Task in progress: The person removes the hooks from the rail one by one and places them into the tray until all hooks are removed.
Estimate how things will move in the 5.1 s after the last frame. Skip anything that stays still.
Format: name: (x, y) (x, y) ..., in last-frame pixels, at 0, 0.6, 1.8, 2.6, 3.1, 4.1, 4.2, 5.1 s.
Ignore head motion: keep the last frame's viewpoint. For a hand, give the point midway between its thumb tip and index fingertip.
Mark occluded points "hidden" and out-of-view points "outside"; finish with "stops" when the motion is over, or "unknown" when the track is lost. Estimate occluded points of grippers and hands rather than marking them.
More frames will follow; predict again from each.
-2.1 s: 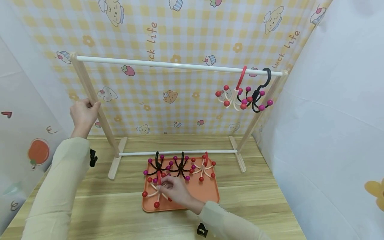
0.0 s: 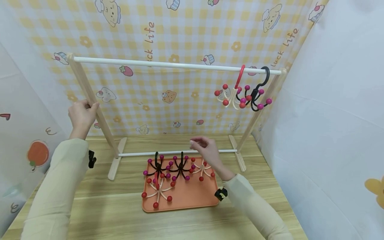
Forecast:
cream hook with red balls: (233, 93) (233, 93) (232, 94) (231, 93) (229, 92) (216, 109) (213, 114) (194, 152)
right hand: (188, 142) (211, 110) (237, 81) (233, 76) (234, 76) (219, 96) (216, 101) (195, 144)

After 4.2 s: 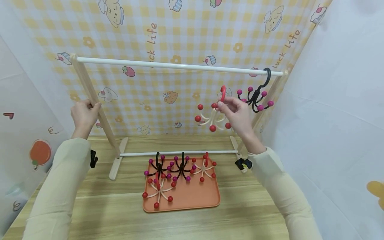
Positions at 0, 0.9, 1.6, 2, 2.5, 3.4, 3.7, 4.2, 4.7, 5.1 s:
cream hook with red balls: (214, 115) (195, 152) (187, 175) (185, 185) (184, 190) stops
right hand: (217, 102) (197, 144) (187, 170) (185, 181) (183, 186) (180, 191) (189, 180) (213, 146) (235, 115) (263, 86)

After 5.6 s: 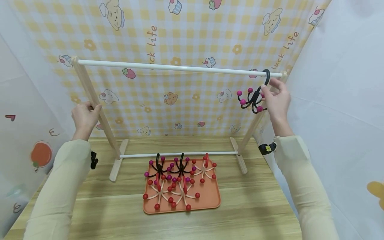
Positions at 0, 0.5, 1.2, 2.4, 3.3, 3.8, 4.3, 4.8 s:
black hook with magenta balls: (256, 97) (256, 97) (253, 95) (226, 148) (211, 180) (210, 185) stops
right hand: (266, 80) (263, 80) (263, 80) (232, 138) (214, 173) (212, 181) (209, 186) (209, 186)

